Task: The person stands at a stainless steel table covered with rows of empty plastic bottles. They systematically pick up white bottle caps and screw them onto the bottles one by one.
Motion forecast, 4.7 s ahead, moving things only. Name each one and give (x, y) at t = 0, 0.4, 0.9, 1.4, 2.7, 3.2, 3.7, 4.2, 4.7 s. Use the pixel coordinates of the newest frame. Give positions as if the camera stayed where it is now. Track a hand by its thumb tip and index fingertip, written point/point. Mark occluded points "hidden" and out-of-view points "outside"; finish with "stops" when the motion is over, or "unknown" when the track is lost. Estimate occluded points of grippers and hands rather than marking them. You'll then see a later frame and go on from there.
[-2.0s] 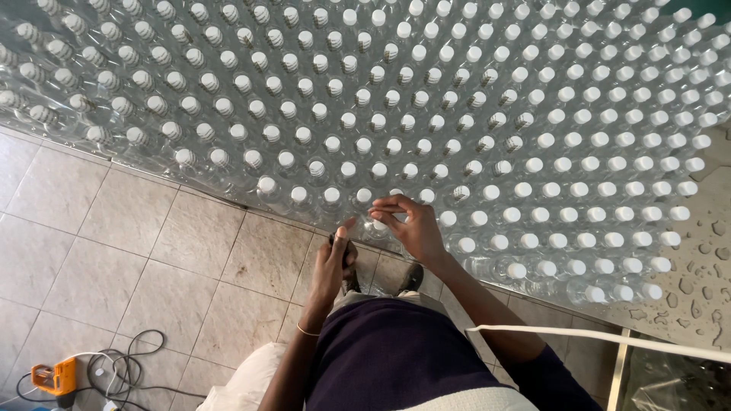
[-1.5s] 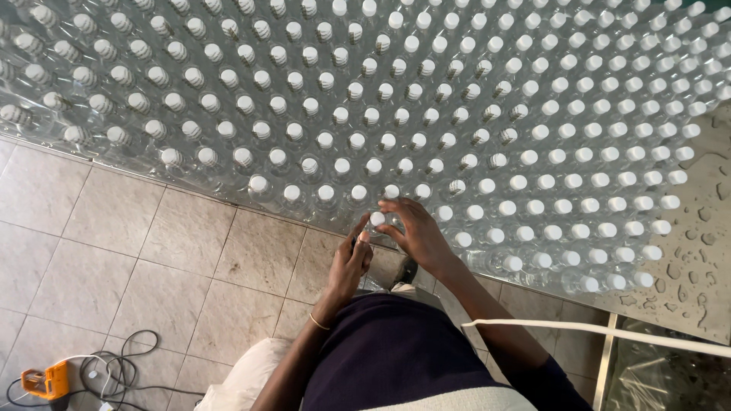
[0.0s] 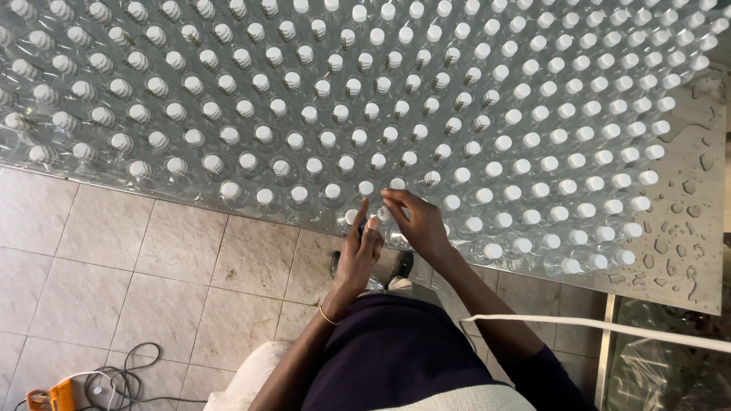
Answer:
bunch of clear black-printed cap seals: (365, 240) (373, 241) (374, 240) (396, 276) (408, 228) (413, 250) (413, 272) (382, 257) (368, 252)
clear printed cap seal: hidden hidden hidden hidden hidden hidden (412, 254) (407, 240) (412, 233)
left hand: (370, 222)/(367, 205) (380, 228)/(379, 212) (381, 227)/(377, 212) (399, 249)/(421, 262) (416, 204)/(430, 212) (416, 213)/(437, 226) (428, 261)/(428, 290) (392, 241)/(404, 274) (376, 240)/(389, 256)
right hand: (385, 202)/(381, 192) (391, 220)/(386, 207) (384, 221)/(377, 206) (399, 269)/(399, 259) (423, 211)/(422, 190) (417, 252)/(419, 233) (413, 267)/(415, 249) (417, 243)/(418, 230) (418, 231)/(429, 214)

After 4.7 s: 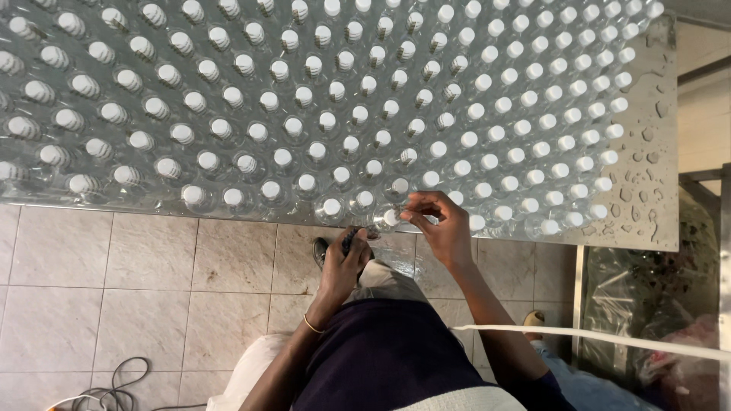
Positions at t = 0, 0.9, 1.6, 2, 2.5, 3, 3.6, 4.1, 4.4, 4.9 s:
bunch of clear black-printed cap seals: (352, 243) (381, 253) (381, 249) (391, 269) (409, 259) (415, 243) (413, 236) (438, 240) (472, 233) (457, 232)
clear printed cap seal: hidden hidden hidden (410, 257) (439, 215) (439, 213) (433, 208) (439, 209) stops
clear printed cap seal: hidden hidden hidden hidden hidden hidden hidden (448, 224) (481, 221) (470, 213)
left hand: (359, 230)/(374, 244) (391, 246)/(394, 218) (392, 246)/(395, 222) (403, 265)/(402, 237) (425, 249)/(422, 223) (431, 237)/(423, 217) (429, 226)/(420, 206) (450, 222)/(459, 246) (486, 225)/(484, 251) (468, 219)/(465, 248)
right hand: (401, 216)/(410, 197) (402, 229)/(396, 219) (401, 233)/(395, 206) (418, 274)/(414, 244) (440, 213)/(437, 203) (438, 223)/(439, 213) (430, 219)/(430, 198) (450, 239)/(454, 225) (482, 228)/(483, 219) (474, 211)/(473, 199)

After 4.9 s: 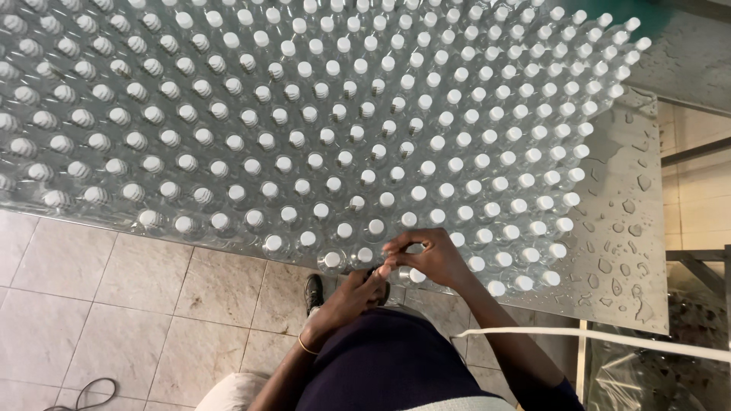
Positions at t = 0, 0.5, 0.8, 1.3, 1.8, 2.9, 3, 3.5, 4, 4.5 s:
bunch of clear black-printed cap seals: (375, 279) (350, 239) (351, 238) (361, 229) (348, 242) (342, 231) (338, 231) (321, 224) (354, 201) (356, 200)
clear printed cap seal: (386, 261) (373, 227) (373, 229) (375, 225) hidden (376, 226) stops
left hand: (386, 267)/(382, 296) (360, 232)/(364, 225) (368, 223)/(374, 254) (373, 218)/(372, 250) (343, 205)/(380, 221) (351, 213)/(374, 221) (346, 215)/(367, 220) (334, 222)/(346, 213) (356, 212)/(349, 203) (360, 213)/(350, 198)
right hand: (386, 259)/(386, 247) (376, 222)/(367, 217) (374, 236)/(375, 226) (374, 232)/(375, 222) (375, 231)/(375, 210) (393, 186)/(394, 176) (385, 187)/(383, 176) (383, 208)/(387, 201) (387, 207)/(378, 192) (386, 208)/(379, 193)

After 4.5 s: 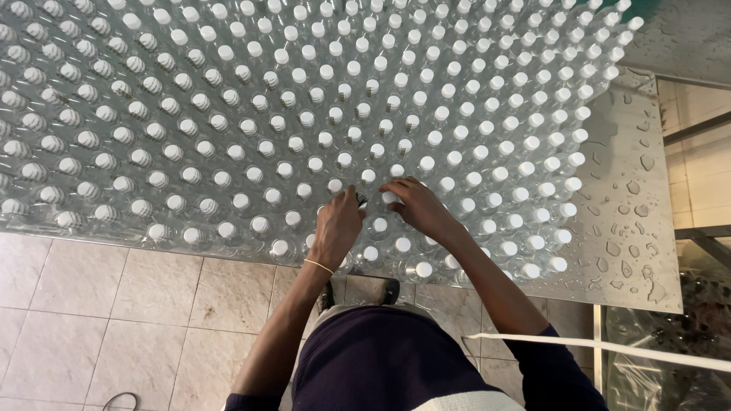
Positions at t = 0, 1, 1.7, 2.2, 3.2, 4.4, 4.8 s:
bunch of clear black-printed cap seals: (359, 201) (346, 246) (374, 208) (394, 210) (368, 199) (391, 182) (388, 193)
left hand: (364, 213)/(353, 200) (363, 231)/(368, 255) (380, 186)/(398, 196) (389, 182)/(406, 188) (377, 175)/(397, 192) (390, 152)/(403, 186) (394, 172)/(410, 197)
right hand: (388, 207)/(381, 192) (386, 226)/(391, 212) (424, 193)/(427, 189) (416, 198)/(418, 179) (435, 144)/(437, 128) (393, 179)/(400, 165) (414, 162)/(412, 153)

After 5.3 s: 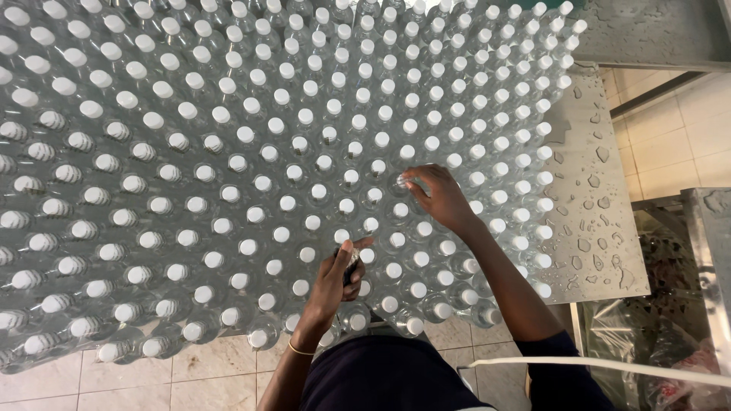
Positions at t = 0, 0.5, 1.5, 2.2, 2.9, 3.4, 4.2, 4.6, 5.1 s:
bunch of clear black-printed cap seals: (351, 265) (349, 263) (366, 267) (345, 268) (340, 266) (337, 268) (354, 252) (373, 264) (372, 263)
clear printed cap seal: hidden hidden (391, 219) (408, 151) stops
left hand: (345, 240)/(371, 242) (343, 238)/(370, 238) (365, 243)/(390, 250) (345, 245)/(363, 238) (340, 243)/(359, 236) (333, 244)/(357, 242) (337, 224)/(368, 222) (369, 236)/(394, 243) (369, 236)/(385, 261)
right hand: (408, 184)/(403, 175) (405, 188)/(408, 182) (395, 223)/(391, 207) (407, 152)/(409, 148) (409, 156)/(412, 156) (409, 161)/(413, 156) (383, 207)/(383, 193) (376, 251)/(376, 242) (379, 244)/(375, 237)

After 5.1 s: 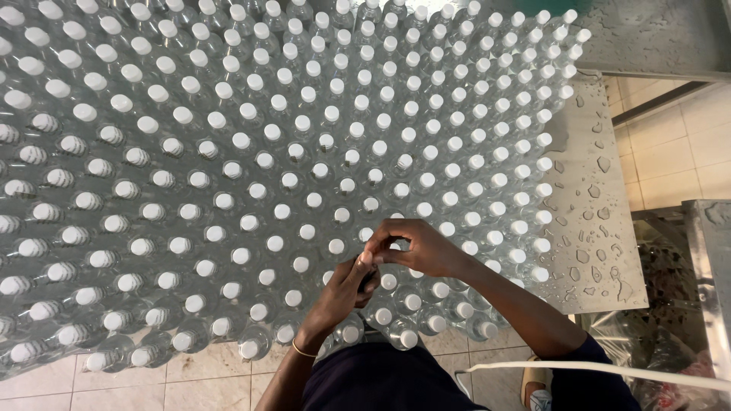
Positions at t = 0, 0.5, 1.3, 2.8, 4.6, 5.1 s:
bunch of clear black-printed cap seals: (365, 276) (356, 277) (344, 284) (346, 286) hidden (298, 369)
clear printed cap seal: (369, 256) (425, 162) (431, 154) hidden hidden hidden
left hand: (362, 249)/(378, 274) (352, 253)/(373, 240) (336, 261)/(359, 249) (339, 265)/(361, 246) unknown
right hand: (372, 258)/(369, 251) (428, 159)/(428, 149) (429, 159)/(433, 155) (382, 137)/(374, 122) unknown

